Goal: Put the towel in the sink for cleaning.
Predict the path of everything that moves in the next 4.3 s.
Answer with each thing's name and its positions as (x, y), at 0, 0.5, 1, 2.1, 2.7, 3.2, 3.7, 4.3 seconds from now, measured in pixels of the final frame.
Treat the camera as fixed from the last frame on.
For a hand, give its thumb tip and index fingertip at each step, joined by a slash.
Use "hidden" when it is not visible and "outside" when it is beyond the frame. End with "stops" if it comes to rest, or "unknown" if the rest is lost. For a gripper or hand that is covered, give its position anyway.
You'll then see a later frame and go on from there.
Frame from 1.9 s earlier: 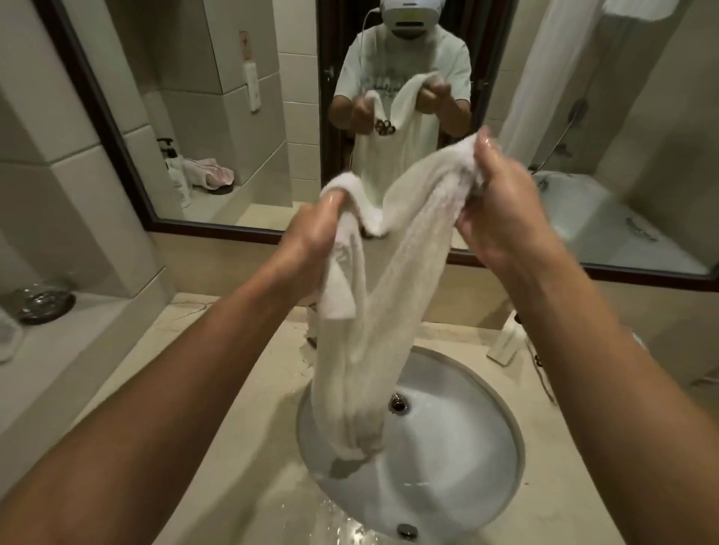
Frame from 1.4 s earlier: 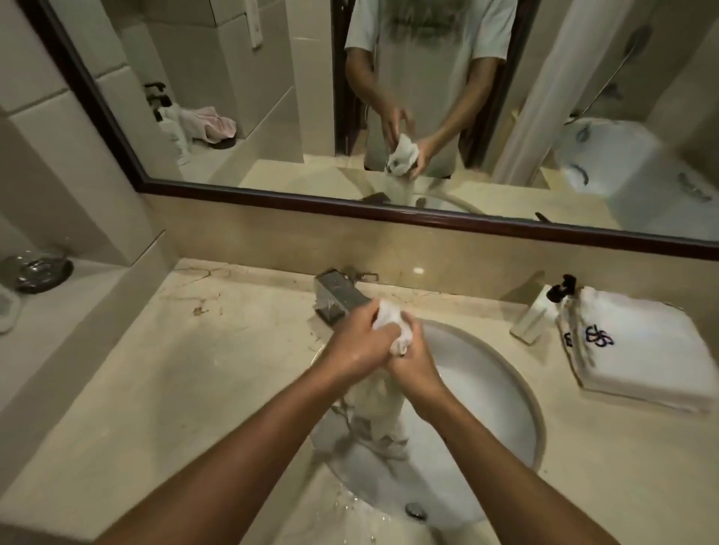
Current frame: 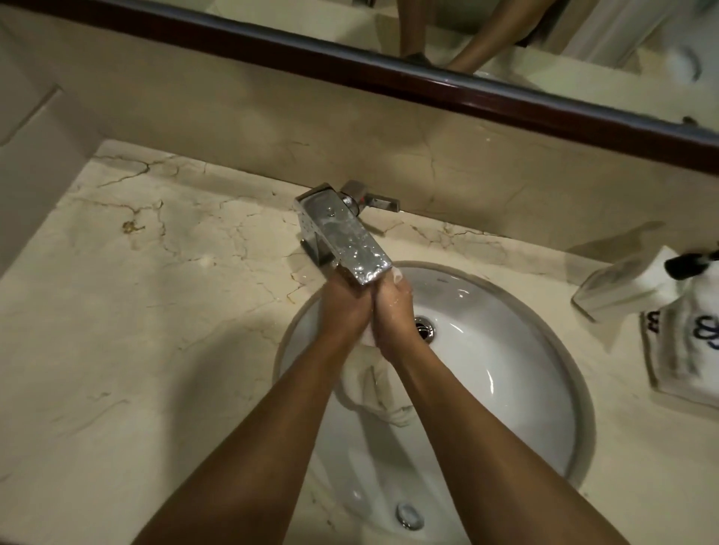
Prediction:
white towel with dark red flower logo: (379, 382) (372, 360) (401, 311) (399, 341) (407, 342) (445, 342) (407, 332) (366, 365)
left hand: (377, 273)/(372, 265) (349, 285)/(367, 290) (384, 350)/(386, 339) (385, 331)/(377, 319) (409, 339)/(411, 320) (475, 301)/(476, 267) (424, 262)/(451, 263) (309, 347)/(265, 313)
right hand: (375, 262)/(359, 268) (373, 266)/(364, 275) (471, 228)/(450, 228) (430, 319)/(425, 298) (391, 363)/(391, 343) (422, 326)/(416, 302) (342, 405)/(374, 325) (370, 356)/(358, 340)

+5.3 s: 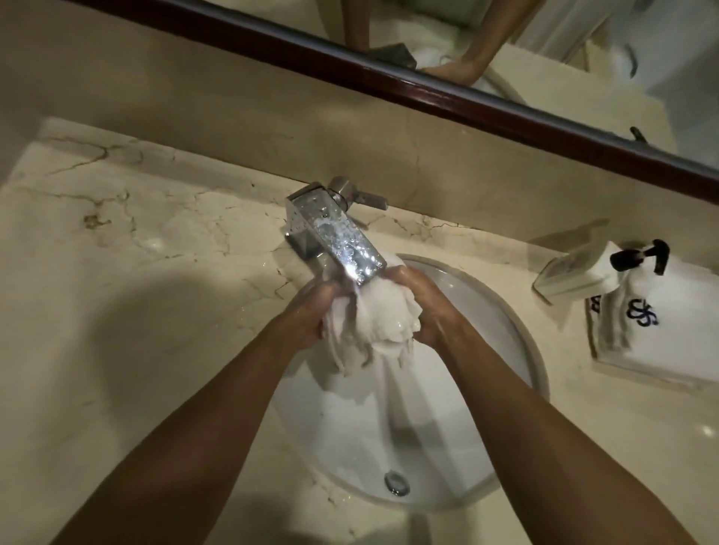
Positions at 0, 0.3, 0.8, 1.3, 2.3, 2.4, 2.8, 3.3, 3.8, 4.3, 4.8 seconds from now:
white towel with dark red flower logo: (373, 320) (365, 323) (353, 327) (346, 344) (434, 352) (425, 347) (471, 393) (432, 434) (415, 417) (411, 391) (428, 392)
chrome faucet lever: (365, 199) (365, 199) (365, 199) (365, 199) (387, 217) (382, 219) (363, 207) stops

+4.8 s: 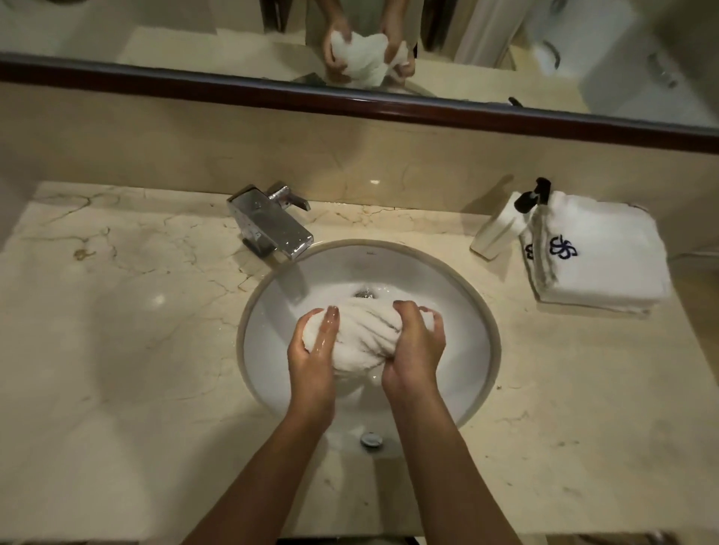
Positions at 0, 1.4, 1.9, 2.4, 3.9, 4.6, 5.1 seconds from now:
white towel with dark red flower logo: (363, 334) (372, 319) (360, 314) (350, 298) (315, 326) (368, 312) (461, 348)
left hand: (339, 311)/(335, 309) (378, 311)/(362, 280) (339, 293)/(359, 294) (373, 286)/(385, 295) unknown
right hand: (391, 306)/(402, 306) (391, 301)/(372, 305) (379, 264)/(390, 275) (340, 263)/(362, 263) (310, 333)/(312, 299) (341, 308)/(350, 286) (543, 308)/(496, 308)

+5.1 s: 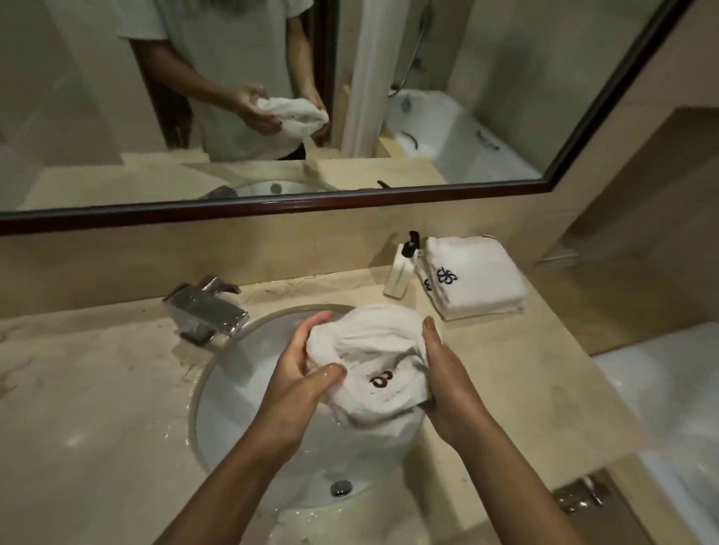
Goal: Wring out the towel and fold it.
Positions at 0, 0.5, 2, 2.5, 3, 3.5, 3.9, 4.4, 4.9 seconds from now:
white towel with dark red flower logo: (376, 362) (475, 378) (602, 351) (634, 365) (621, 366) (633, 377) (629, 379) (653, 375) (609, 389)
left hand: (341, 377)/(337, 316) (431, 309)/(429, 325) (626, 271)/(576, 298) (598, 303)/(570, 285) (559, 288)/(583, 302) (668, 326)/(664, 305) (637, 307)/(617, 310) (630, 344)/(627, 308) (593, 328)/(568, 315)
right hand: (422, 317)/(399, 328) (525, 332)/(510, 322) (659, 287)/(657, 295) (669, 291)/(689, 298) (681, 312)/(686, 301) (661, 314)/(673, 288) (649, 327)/(689, 325) (693, 307)/(653, 302) (646, 351)/(656, 351)

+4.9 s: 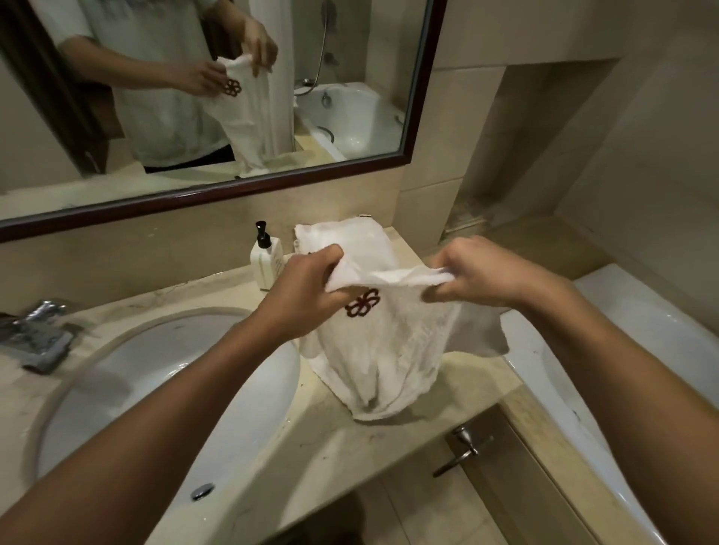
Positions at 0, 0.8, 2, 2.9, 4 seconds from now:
white towel with dark red flower logo: (388, 343) (333, 364) (343, 387) (351, 395) (357, 375)
left hand: (366, 287)/(346, 278) (288, 352)/(285, 358) (316, 385)/(306, 383) (323, 325)/(323, 330) (313, 320)/(312, 329)
right hand: (418, 300)/(431, 299) (393, 325)/(376, 323) (398, 340)/(396, 348) (377, 356)/(385, 349) (364, 342)/(357, 346)

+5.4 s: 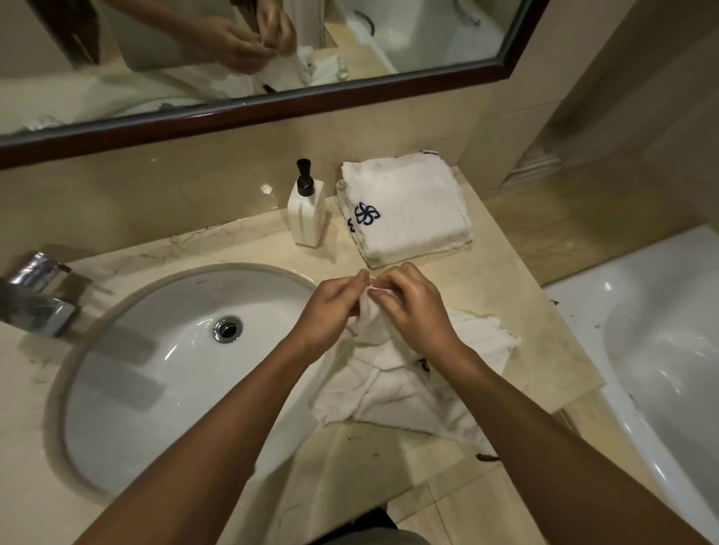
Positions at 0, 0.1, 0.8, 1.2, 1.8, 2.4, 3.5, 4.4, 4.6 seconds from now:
white towel with dark red flower logo: (395, 380) (394, 379) (412, 380) (414, 396) (432, 388) (428, 392) (463, 405) (440, 370) (434, 361)
left hand: (368, 276)/(384, 286) (378, 291)/(386, 288) (392, 284)/(368, 279) (451, 363)/(435, 328) (423, 377)/(394, 376) (471, 339)/(455, 347) (498, 336)/(500, 329) (377, 254)/(375, 278) (340, 219)/(336, 237)
right hand: (374, 288)/(375, 288) (373, 289)/(374, 286) (451, 358)/(455, 334) (442, 363)/(441, 361) (482, 392)/(471, 385) (453, 360)/(469, 340) (502, 366)/(485, 356) (584, 316)/(573, 305) (608, 303)/(604, 298)

